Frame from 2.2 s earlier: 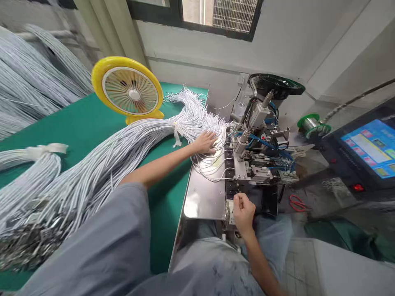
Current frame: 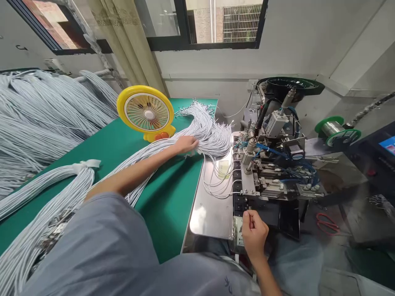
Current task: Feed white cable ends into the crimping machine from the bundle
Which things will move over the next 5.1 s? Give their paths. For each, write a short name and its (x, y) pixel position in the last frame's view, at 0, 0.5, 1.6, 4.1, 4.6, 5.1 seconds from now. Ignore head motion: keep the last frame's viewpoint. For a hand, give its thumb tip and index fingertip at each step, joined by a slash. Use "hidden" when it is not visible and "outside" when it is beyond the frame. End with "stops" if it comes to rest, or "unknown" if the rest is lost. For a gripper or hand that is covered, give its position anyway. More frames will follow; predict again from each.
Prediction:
large white cable bundle: (172, 143) (182, 135) (179, 136) (180, 133) stops
left hand: (197, 141)/(193, 144) (209, 136)/(213, 131) (229, 144)/(220, 132) (228, 120)/(224, 110) (216, 113)/(208, 109) (219, 129)/(215, 123)

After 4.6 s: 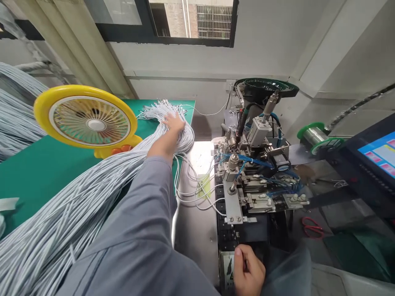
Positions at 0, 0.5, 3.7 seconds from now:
left hand: (193, 119)/(184, 114) (199, 137)/(194, 130) unknown

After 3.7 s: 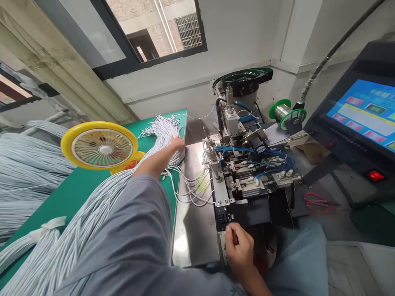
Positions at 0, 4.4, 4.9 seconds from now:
white cable bundle with cloth tie: (47, 230) outside (117, 222)

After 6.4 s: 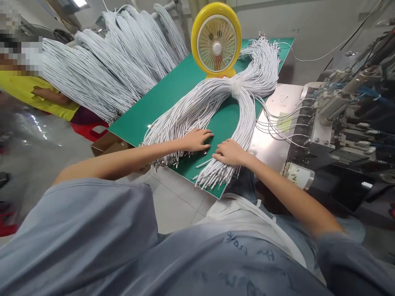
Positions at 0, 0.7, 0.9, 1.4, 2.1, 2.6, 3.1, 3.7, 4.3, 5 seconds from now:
single white cable: hidden hidden (256, 147) (257, 149) (314, 141) (312, 145) (312, 145) (308, 152) (267, 130) (266, 132)
left hand: (210, 146)/(214, 135) (211, 136)/(207, 136) (250, 128)/(239, 131) (331, 158)/(313, 158) (312, 143)/(311, 148) (311, 146)/(314, 152) (310, 145)/(309, 151) (304, 154)/(301, 157) (291, 152)/(305, 154) (287, 153)/(300, 155)
right hand: (211, 155)/(219, 159) (253, 166)/(244, 162) (254, 153)/(254, 143) (260, 153)/(256, 149) (327, 141)/(319, 143) (317, 147)/(313, 147) (317, 145)/(309, 147) (315, 151)/(306, 156) (311, 154)/(307, 158) (310, 153)/(307, 157)

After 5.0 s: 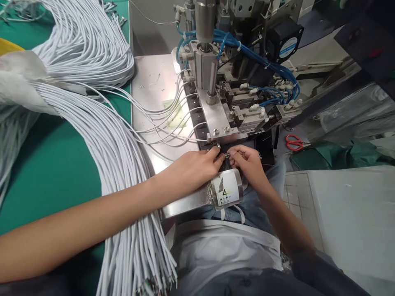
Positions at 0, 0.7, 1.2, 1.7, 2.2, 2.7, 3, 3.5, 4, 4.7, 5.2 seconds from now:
single white cable: (162, 155) (151, 155) (138, 146) (163, 154) stops
single white cable: hidden hidden hidden hidden (245, 178) (237, 176) (236, 173) (233, 177) (229, 173) (228, 171) (225, 164)
left hand: (208, 167)/(222, 157) (189, 163)/(196, 161) (184, 149)/(192, 147) (218, 172)/(217, 172) (231, 177)/(234, 175) (231, 171)/(239, 173) (223, 169)/(238, 174) (230, 174)/(238, 177) (226, 170)/(231, 174) (229, 169)/(230, 178) (224, 165)/(226, 172)
right hand: (228, 152)/(229, 157) (241, 163)/(239, 173) unknown

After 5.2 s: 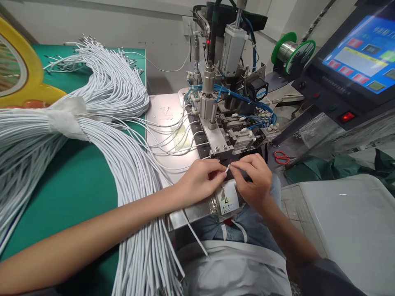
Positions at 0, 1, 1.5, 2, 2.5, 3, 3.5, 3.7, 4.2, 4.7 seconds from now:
single white cable: (226, 169) (226, 168) (225, 166) (225, 165) (224, 165) (217, 171) (163, 179) stops
single white cable: (194, 234) (194, 234) (194, 234) (194, 234) (194, 234) (194, 234) (200, 236) (236, 193) (238, 180) (233, 177)
left hand: (225, 174)/(227, 180) (220, 175)/(222, 177) (211, 176)/(223, 171) (212, 176)/(223, 168) (213, 175)/(223, 171) (200, 180)/(202, 186) (232, 192)/(235, 191) (243, 203)/(247, 198) (234, 182)/(237, 188) (229, 179)/(236, 183)
right hand: (232, 167)/(229, 168) (232, 168)/(232, 173) (228, 168)/(228, 172) (228, 169)/(228, 172) (225, 164)/(227, 170) (232, 161)/(236, 171) (204, 238)/(206, 250) (231, 201)/(233, 207) (239, 180)/(237, 182) (236, 174)/(232, 178)

